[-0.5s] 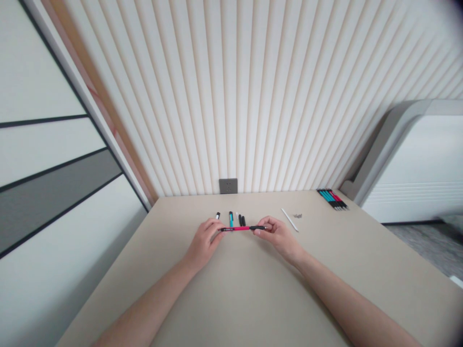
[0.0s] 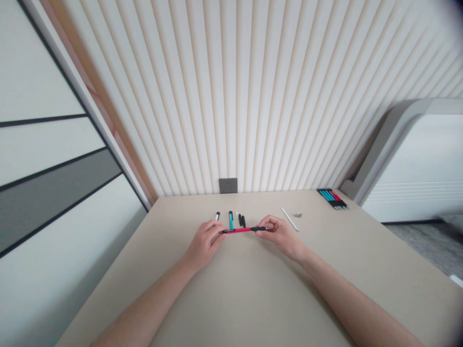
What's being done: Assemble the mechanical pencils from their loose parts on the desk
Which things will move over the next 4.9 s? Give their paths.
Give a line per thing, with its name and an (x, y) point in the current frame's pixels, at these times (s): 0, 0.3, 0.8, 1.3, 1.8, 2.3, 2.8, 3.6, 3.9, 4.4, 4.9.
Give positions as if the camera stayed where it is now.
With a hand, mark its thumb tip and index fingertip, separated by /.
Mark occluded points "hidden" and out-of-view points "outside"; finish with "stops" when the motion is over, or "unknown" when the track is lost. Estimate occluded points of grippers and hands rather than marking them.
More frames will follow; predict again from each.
right hand: (258, 234)/(261, 230) (257, 236)/(261, 232) (260, 225)/(257, 242) (260, 227)/(261, 245) (260, 229)/(260, 238) (259, 230)/(257, 227) (259, 231)/(256, 234) (258, 233)/(254, 229) (259, 231)/(260, 239) (292, 209)/(290, 209) (299, 214)/(296, 213)

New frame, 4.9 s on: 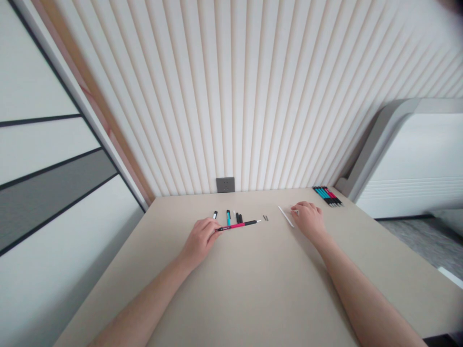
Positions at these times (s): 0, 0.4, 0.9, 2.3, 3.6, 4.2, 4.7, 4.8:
silver pencil tip: (294, 213) (295, 212) (267, 213) (259, 221) (258, 224) stops
right hand: (295, 211)/(293, 211) (296, 212)/(294, 213) (272, 213)/(270, 215) (261, 224)/(259, 225) (260, 224)/(256, 229) (259, 226)/(262, 241) (258, 227)/(256, 230) (258, 230)/(256, 232)

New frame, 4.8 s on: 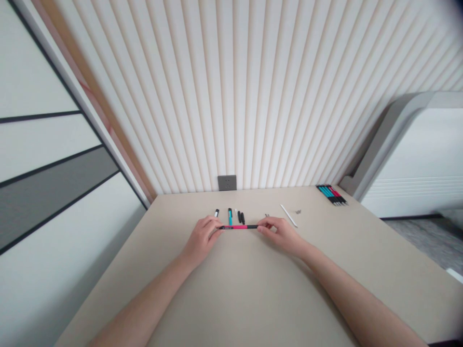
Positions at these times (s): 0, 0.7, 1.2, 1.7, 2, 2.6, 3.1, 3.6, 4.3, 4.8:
pink pencil barrel: (233, 227) (233, 233) (236, 240) (232, 234) (231, 231) (233, 234) (234, 231) (236, 234) stops
black pencil grip: (252, 227) (237, 255) (236, 264) (237, 252) (243, 246) (248, 247) (244, 254) (240, 263) stops
silver pencil tip: (260, 227) (247, 252) (235, 276) hidden hidden hidden hidden (241, 273) stops
left hand: (221, 230)/(223, 230) (233, 232)/(229, 213) (238, 239)/(237, 222) (231, 229)/(227, 215) (227, 224)/(227, 221) (224, 225)/(229, 224) (228, 227)/(232, 220) (239, 240)/(234, 215) (240, 241)/(237, 218) (241, 240)/(238, 218)
right hand: (260, 228)/(258, 230) (240, 265)/(247, 267) (236, 263)/(246, 270) (238, 258)/(244, 263) (242, 249)/(241, 248) (243, 247)/(242, 251) (242, 245)/(238, 256) (238, 250)/(240, 266) (240, 249)/(237, 260) (239, 251)/(237, 262)

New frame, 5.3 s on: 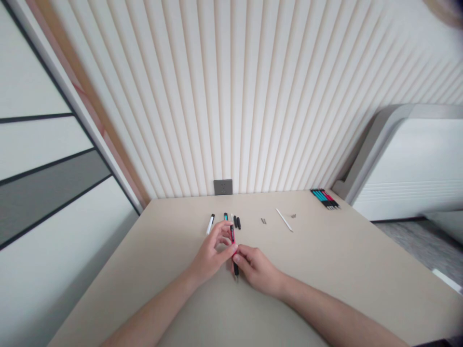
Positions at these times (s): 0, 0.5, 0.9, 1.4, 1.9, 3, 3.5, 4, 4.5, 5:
pink pencil barrel: (234, 242) (237, 231) (234, 233) (284, 191) (335, 195) (333, 192) (330, 195) stops
black pencil grip: (237, 269) (254, 245) (253, 245) (299, 200) (346, 202) hidden (338, 203) stops
teal pencil barrel: (226, 218) (226, 218) (226, 218) (226, 218) (226, 218) (226, 218) (226, 218) (225, 224) (226, 235) (228, 236)
left hand: (235, 245)/(233, 225) (230, 239)/(223, 217) (224, 230)/(220, 223) (225, 242)/(229, 238) (226, 245)/(231, 244) (227, 246)/(232, 247) (220, 240)/(227, 233) (221, 242)/(231, 235) (221, 242)/(232, 240) (225, 243)/(232, 240)
right hand: (234, 257)/(234, 269) (243, 245)/(240, 251) (243, 247)/(237, 246) (294, 201)/(291, 201) (343, 203)/(342, 206) (336, 196)/(332, 198) (254, 228)/(248, 226) (272, 220)/(268, 219) (272, 223)/(266, 218) (267, 227)/(261, 224)

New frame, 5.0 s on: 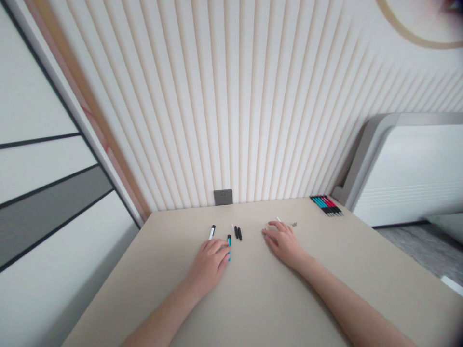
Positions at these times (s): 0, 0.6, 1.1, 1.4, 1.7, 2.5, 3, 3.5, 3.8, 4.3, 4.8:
teal pencil barrel: (229, 248) (228, 256) (229, 257) (231, 255) (232, 253) (235, 253) (235, 255) (233, 254) (231, 251) (231, 250) (228, 247)
small metal spring: hidden hidden hidden (259, 237) (253, 246) (247, 251) hidden hidden hidden hidden hidden
right hand: (268, 236)/(263, 234) (266, 240)/(262, 240) (266, 239)/(264, 241) (264, 238)/(261, 241) (258, 246)/(255, 248) (251, 256)/(246, 253) (249, 258)/(245, 257) (272, 230)/(270, 230) (287, 228)/(287, 229) (287, 230)/(288, 233) (289, 230)/(289, 235)

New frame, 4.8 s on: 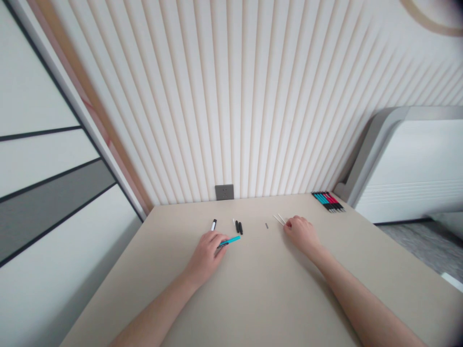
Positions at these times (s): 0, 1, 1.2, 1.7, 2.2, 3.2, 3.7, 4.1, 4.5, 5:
teal pencil barrel: (229, 241) (230, 242) (231, 243) (235, 248) (237, 248) (235, 244) stops
thin white lead tube: (281, 223) (251, 240) (250, 242) (248, 249) (252, 248) (251, 243) (252, 237) (252, 241) stops
right hand: (289, 225)/(289, 231) (262, 239)/(258, 242) (261, 241)/(257, 243) (251, 253)/(245, 249) (252, 251)/(246, 248) (255, 246)/(254, 247) (261, 238)/(259, 241) (257, 243)/(256, 245) stops

